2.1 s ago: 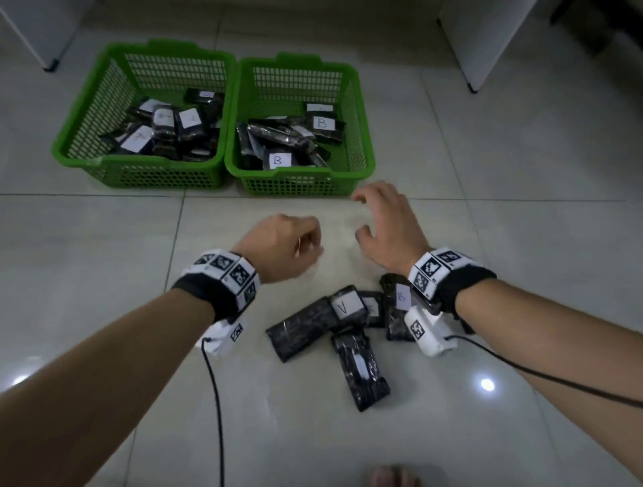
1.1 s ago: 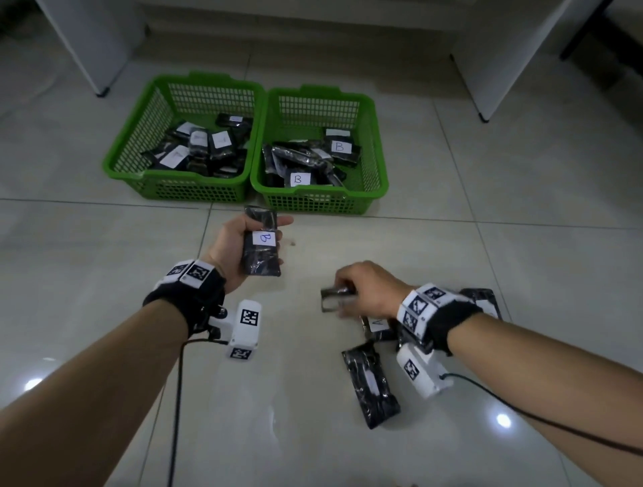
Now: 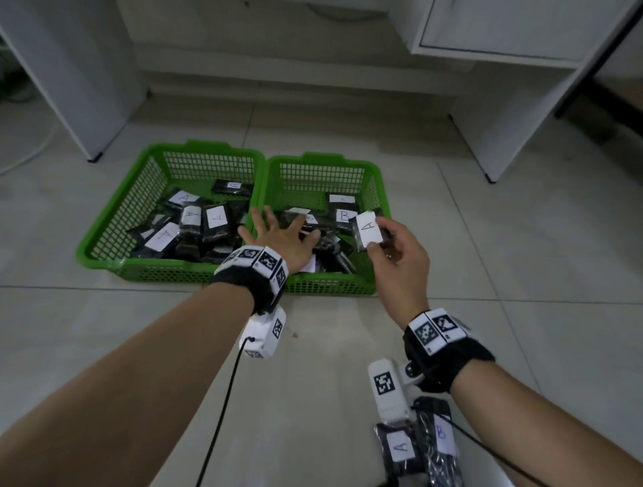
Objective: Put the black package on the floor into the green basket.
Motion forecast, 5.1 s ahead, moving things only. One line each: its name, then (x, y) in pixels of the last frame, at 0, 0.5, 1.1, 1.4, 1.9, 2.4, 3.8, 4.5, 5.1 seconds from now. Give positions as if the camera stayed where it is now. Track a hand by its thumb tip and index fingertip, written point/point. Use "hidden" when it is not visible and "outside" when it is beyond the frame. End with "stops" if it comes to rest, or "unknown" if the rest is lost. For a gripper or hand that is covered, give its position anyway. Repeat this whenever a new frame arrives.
black package labeled B: (302, 232) (318, 220) stops
black package labeled A: (368, 231) (235, 229) (205, 233) stops
small black package labeled A: (400, 447) (400, 447) (400, 447) (398, 443) (389, 438) (344, 259) hidden hidden hidden
slim black package labeled B: (440, 442) (440, 442) (440, 442) (440, 442) (440, 442) (440, 442) (440, 442) (440, 442) (404, 471)
wide black package labeled B: hidden hidden hidden hidden (487, 430) (383, 329) (281, 246) stops
left hand: (318, 233)/(304, 216) (201, 265)/(184, 255) (311, 334)/(315, 317) (399, 467)/(410, 416) (382, 463)/(400, 419) (328, 282)/(340, 250) (206, 237)/(224, 220) (327, 426)/(345, 416) (383, 447)/(409, 443)
right hand: (373, 246)/(376, 222) (241, 235)/(239, 213) (368, 289)/(361, 284) (449, 339)/(445, 333) (469, 455)/(523, 410) (362, 359)/(405, 318) (263, 311)/(275, 270) outside outside

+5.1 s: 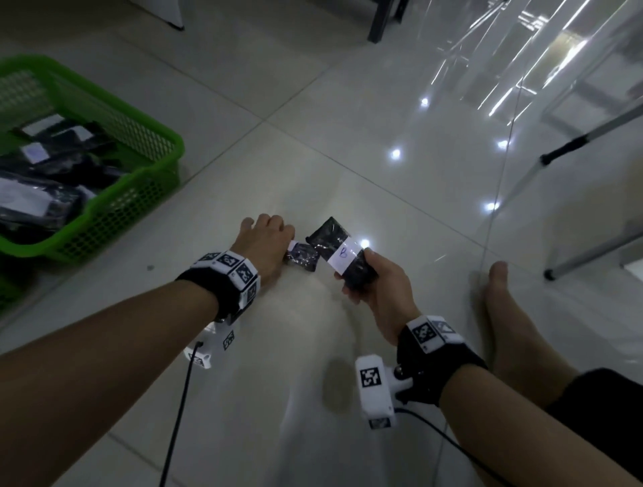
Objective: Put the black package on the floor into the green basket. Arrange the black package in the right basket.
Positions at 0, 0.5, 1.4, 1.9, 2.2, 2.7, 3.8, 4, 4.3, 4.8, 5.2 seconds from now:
slim black package labeled B: (300, 255) (67, 165) outside outside outside outside outside outside outside outside outside
long black package labeled B: (342, 254) (188, 183) outside (78, 128) (83, 123) (45, 115) hidden hidden hidden hidden hidden
wide black package labeled B: (25, 199) (25, 199) (25, 199) (25, 199) (25, 199) (25, 199) (25, 199) (25, 199) (25, 199) (5, 150) outside
left hand: (280, 255)/(290, 239) (68, 193)/(38, 148) outside (1, 137)/outside (20, 153)/outside (30, 163)/outside outside outside outside outside outside
right hand: (366, 257)/(345, 265) (219, 188)/(213, 203) outside (102, 135)/(119, 141) (99, 132)/(117, 134) (73, 138)/(81, 136) (28, 145)/(10, 128) (16, 153)/outside outside outside outside

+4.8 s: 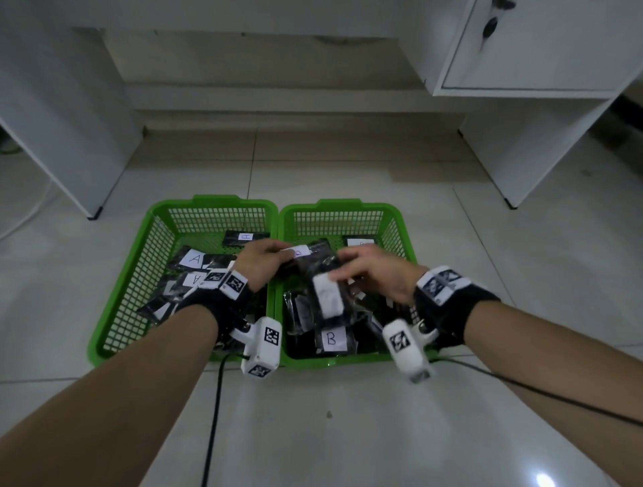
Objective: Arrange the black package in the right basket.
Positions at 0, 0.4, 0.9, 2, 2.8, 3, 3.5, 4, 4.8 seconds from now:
black package labeled B: (344, 267) (344, 267) (344, 267) (344, 267) (357, 259) (349, 241) (303, 220) (303, 217) (311, 232)
slim black package labeled B: (306, 251) (317, 266) hidden hidden hidden hidden hidden hidden hidden
wide black package labeled B: (328, 294) (362, 235) (311, 233) (315, 238) (322, 238) (324, 238) stops
left hand: (292, 251)/(294, 249) (290, 258)/(285, 226) (286, 267)/(282, 229) (286, 267)/(281, 228) (339, 264)/(333, 239) (349, 261)/(343, 232) (313, 238)/(295, 223) (315, 232)/(296, 226) (320, 248)/(295, 220)
right hand: (329, 280)/(323, 275) (366, 234)/(359, 229) (326, 235)/(315, 224) (328, 231)/(317, 231) (372, 259)/(362, 250) (367, 239)/(360, 231) (344, 263)/(334, 259) (335, 265)/(338, 253) (364, 264)/(361, 262)

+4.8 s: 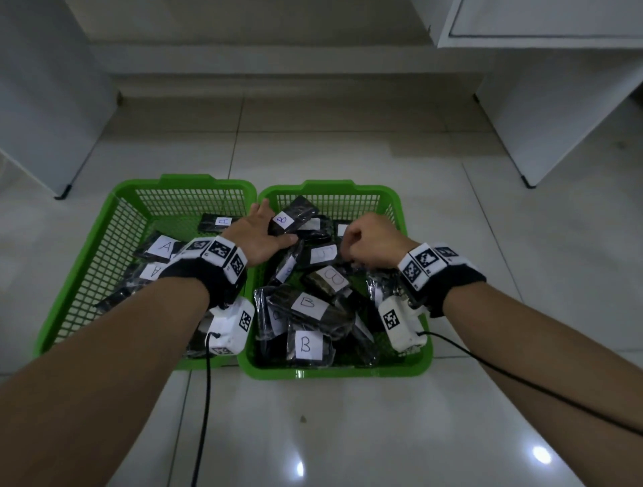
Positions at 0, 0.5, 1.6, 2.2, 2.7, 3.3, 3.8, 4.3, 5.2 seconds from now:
black package labeled B: (291, 216) (299, 244) (291, 264) hidden hidden hidden hidden hidden hidden
long black package labeled B: hidden hidden hidden hidden (357, 225) (327, 201) (351, 193) (345, 217) (339, 227)
small black package with red B: (332, 279) (358, 258) (272, 223) (322, 279) stops
left hand: (298, 235)/(272, 202) (311, 267)/(284, 239) (266, 211)/(261, 218) (318, 252)/(317, 251) (359, 258)/(348, 235) (318, 214)/(316, 201) (310, 245)/(314, 237) (302, 251)/(312, 235) (302, 254)/(311, 237)
right hand: (350, 253)/(347, 251) (359, 263)/(359, 254) (333, 268)/(309, 264) (384, 304)/(375, 279) (351, 193)/(358, 206) (346, 213)/(352, 186) (341, 209)/(357, 202) (362, 224)/(361, 210) (349, 231)/(347, 227)

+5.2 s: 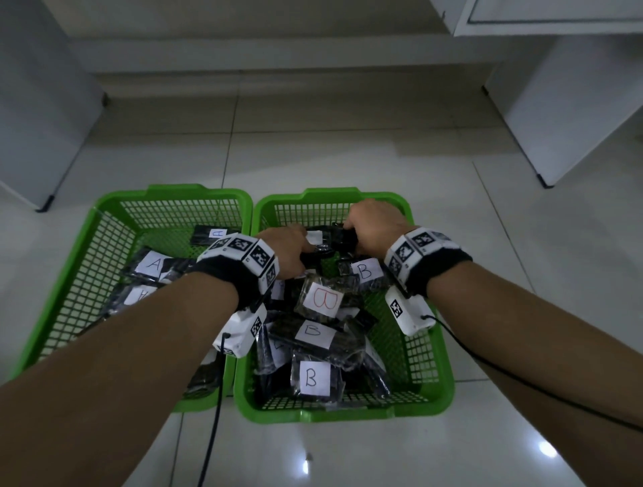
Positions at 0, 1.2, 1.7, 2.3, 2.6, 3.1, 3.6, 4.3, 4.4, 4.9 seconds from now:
long black package labeled B: (344, 239) (364, 239) stops
black package labeled B: hidden hidden (387, 258) (386, 244) (387, 242) (372, 243) (324, 264) (318, 275) (318, 275) (304, 281)
black package labeled B: (315, 336) (315, 336) (315, 336) (315, 336) (321, 344) stops
left hand: (304, 269)/(313, 249) (311, 304)/(316, 272) (299, 287)/(308, 267) (348, 314)/(348, 291) (353, 317)/(332, 288) (376, 312)/(363, 315) (314, 274)/(308, 267) (302, 281)/(297, 280) (298, 283)/(292, 287) (314, 242)/(319, 248)
right hand: (355, 242)/(353, 237) (360, 302)/(357, 294) (410, 257)/(399, 250) (407, 254)/(399, 247) (407, 253)/(399, 243) (393, 250)/(389, 233) (339, 258)/(329, 246) (362, 283)/(348, 272) (367, 296)/(353, 285) (347, 274)/(362, 254)

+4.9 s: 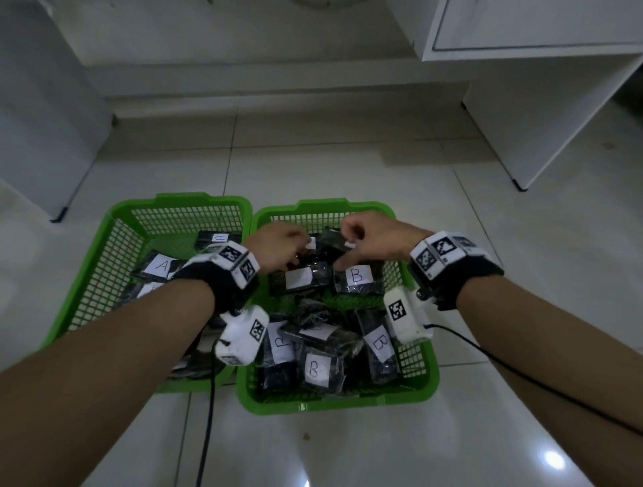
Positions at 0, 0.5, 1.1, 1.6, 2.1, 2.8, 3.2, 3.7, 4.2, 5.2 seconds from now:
black package labeled B: (327, 244) (318, 248) (295, 269) (296, 273) (290, 275) (313, 272) (307, 255) (291, 237) (286, 234) (284, 271)
left hand: (308, 240)/(312, 245) (292, 246)/(293, 238) (279, 283)/(276, 236) (264, 270)/(258, 237) (254, 270)/(253, 253) (294, 291)/(298, 250) (297, 268)/(302, 242) (276, 245)/(291, 228) (270, 237)/(286, 218) (262, 301)/(275, 243)
right hand: (338, 267)/(350, 249) (334, 278)/(330, 235) (311, 294)/(314, 261) (316, 281)/(318, 258) (285, 295)/(309, 288) (327, 248)/(322, 269) (330, 254)/(333, 255) (310, 261)/(312, 230) (306, 263)/(328, 242) (324, 309)/(329, 286)

